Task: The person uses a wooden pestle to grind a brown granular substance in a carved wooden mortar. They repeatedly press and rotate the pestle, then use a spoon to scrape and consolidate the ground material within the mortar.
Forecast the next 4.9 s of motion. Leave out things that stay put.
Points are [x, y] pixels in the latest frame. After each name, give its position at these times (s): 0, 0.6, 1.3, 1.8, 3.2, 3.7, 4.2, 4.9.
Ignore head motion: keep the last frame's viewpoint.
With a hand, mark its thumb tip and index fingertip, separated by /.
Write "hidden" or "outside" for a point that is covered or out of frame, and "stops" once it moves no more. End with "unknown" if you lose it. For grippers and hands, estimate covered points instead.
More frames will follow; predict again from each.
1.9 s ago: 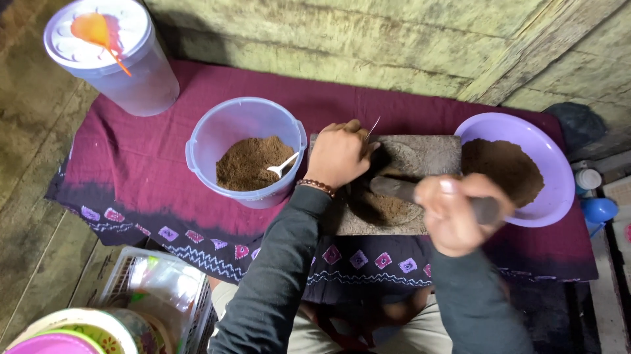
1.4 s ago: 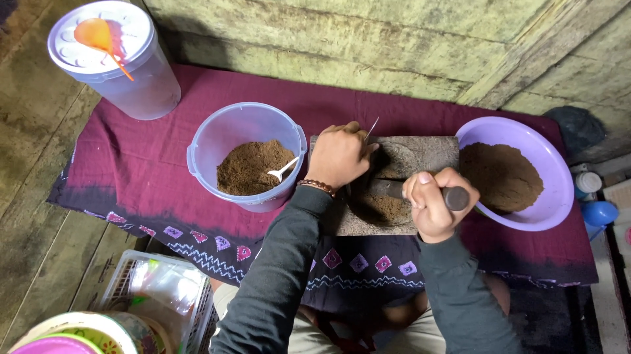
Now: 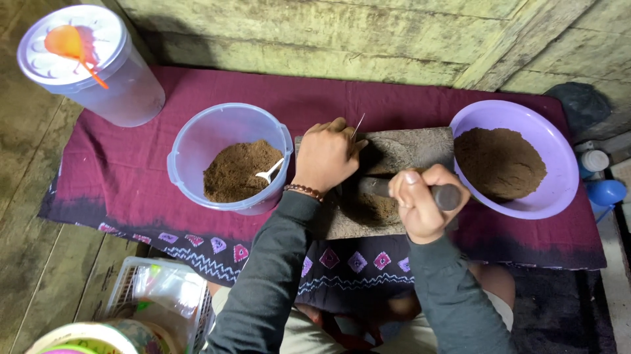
dark wooden pestle: [405, 191] [440, 202] [422, 207] [458, 140] [412, 101] [430, 90] [413, 95] [404, 101]
metal spoon: [352, 139] [351, 139] [346, 140] [342, 130] [345, 132] [346, 135] [347, 136] [366, 136]
left hand: [360, 147]/[347, 148] [362, 143]/[347, 144] [358, 138]/[344, 141] [357, 126]/[341, 139] [366, 121]/[344, 140] [367, 124]/[344, 137] [369, 121]/[344, 138] [380, 138]/[362, 137]
right hand: [406, 175]/[412, 200] [464, 206]/[456, 224] [417, 202]/[426, 225] [478, 78]/[491, 101] [416, 36]/[415, 39] [432, 23]/[448, 32] [415, 33]/[422, 40] [409, 39]/[413, 54]

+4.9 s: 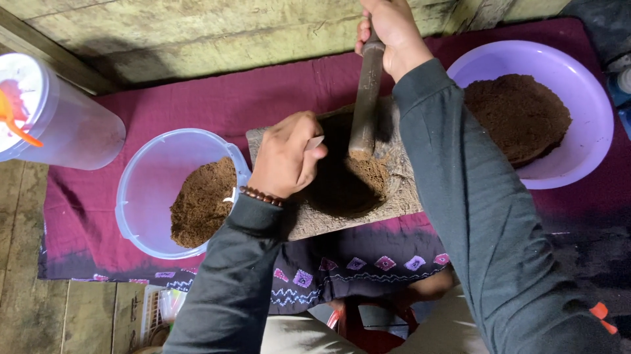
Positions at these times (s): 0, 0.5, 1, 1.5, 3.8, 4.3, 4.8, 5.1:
metal spoon: [310, 148] [331, 143] [333, 149] [333, 156] [311, 152] [314, 153] [316, 152] [325, 153]
left hand: [321, 150]/[311, 145] [341, 139]/[324, 146] [326, 150]/[331, 153] [326, 157]/[331, 156] [332, 156]/[322, 162] [336, 154]/[323, 161] [343, 149]/[321, 162] [346, 151]/[326, 160]
right hand: outside/[366, 13] [362, 7]/[365, 12] [362, 23]/[366, 20] [361, 28]/[365, 21] [358, 21]/[365, 15] stops

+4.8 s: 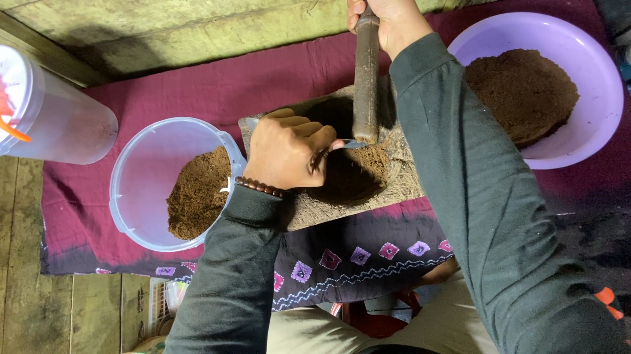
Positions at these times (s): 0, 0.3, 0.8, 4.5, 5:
left hand: [341, 135]/[319, 150] [344, 137]/[324, 147] [338, 138]/[330, 147] [327, 138]/[315, 149] [323, 139]/[316, 148]

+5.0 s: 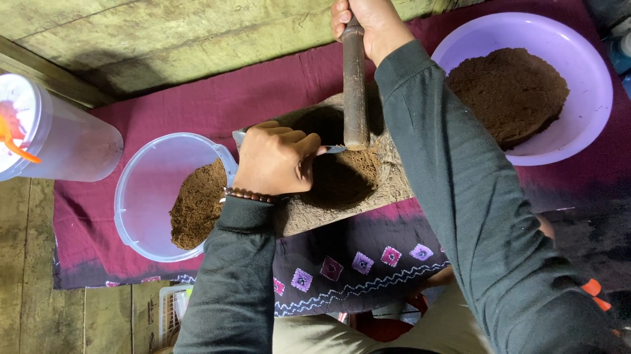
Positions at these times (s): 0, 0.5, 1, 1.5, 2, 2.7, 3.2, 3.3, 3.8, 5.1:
dark wooden pestle: [354, 71] [357, 70] [357, 69] [359, 60] [365, 56] [363, 63] [365, 58] [368, 57] [378, 54] [533, 225]
metal spoon: [296, 145] [300, 146] [301, 147] [294, 149] [306, 154] [296, 160] [305, 180] [298, 182] [301, 139] [305, 149]
left hand: [313, 146]/[306, 155] [314, 150]/[313, 155] [323, 147]/[312, 157] [313, 154]/[307, 156] [325, 154]/[310, 161] [347, 181]/[303, 169] [326, 175]/[308, 159] [321, 176]/[305, 159] [305, 122]/[301, 139] [315, 112]/[301, 140]
right hand: [339, 2]/outside outside outside outside outside outside outside outside outside [501, 259]/[543, 266]

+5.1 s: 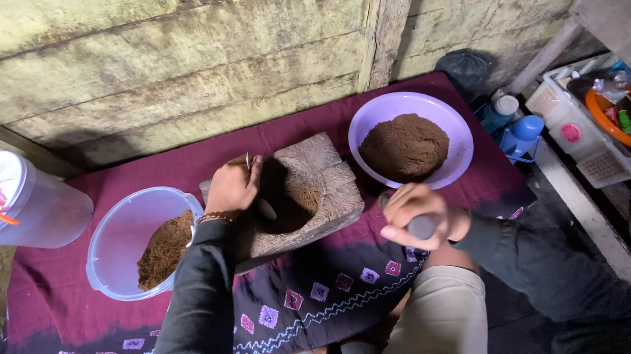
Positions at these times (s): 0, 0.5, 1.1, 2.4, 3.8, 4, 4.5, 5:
dark wooden pestle: [406, 214] [383, 225] [371, 202] [370, 240] stops
metal spoon: [255, 187] [257, 185] [256, 187] [255, 181] [330, 191] [332, 196] [333, 200] [333, 204]
left hand: [261, 158]/[252, 181] [262, 157]/[253, 182] [262, 161]/[255, 185] [253, 158]/[251, 169] [258, 203]/[226, 179] [258, 209]/[227, 186] [257, 242]/[210, 218] [259, 292]/[267, 257]
right hand: [380, 232]/[405, 233] [407, 268]/[403, 271] [383, 243]/[388, 242] [268, 191]/[269, 176] [323, 188]/[312, 187] [329, 194]/[318, 191] [329, 197]/[318, 195] [331, 202]/[324, 197]

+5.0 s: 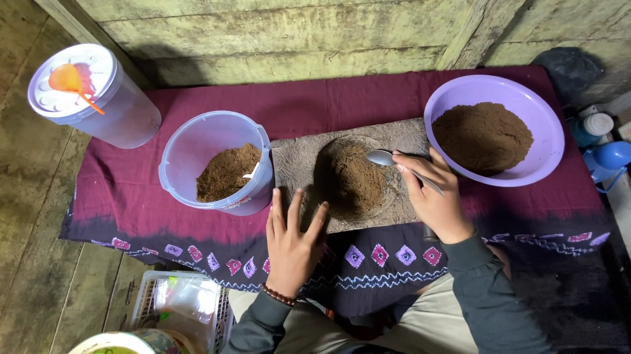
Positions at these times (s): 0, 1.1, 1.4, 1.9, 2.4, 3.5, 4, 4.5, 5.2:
metal spoon: [404, 168] [398, 184] [401, 189] [384, 169] [370, 188] [395, 192] [382, 181] [382, 181] [381, 176]
left hand: [306, 233]/[325, 203] [301, 217]/[327, 201] [306, 215]/[325, 202] [307, 217]/[326, 200] [304, 219]/[326, 203] [306, 220]/[327, 203] [307, 223]/[324, 201] [307, 225]/[326, 192] [313, 167]/[327, 165]
right hand: [402, 166]/[397, 159] [396, 184]/[388, 167] [399, 188]/[392, 182] [388, 176]/[377, 163] [370, 189]/[363, 181] [391, 189]/[390, 181] [390, 255]/[386, 253] [388, 215]/[399, 192] [396, 184]/[391, 183]

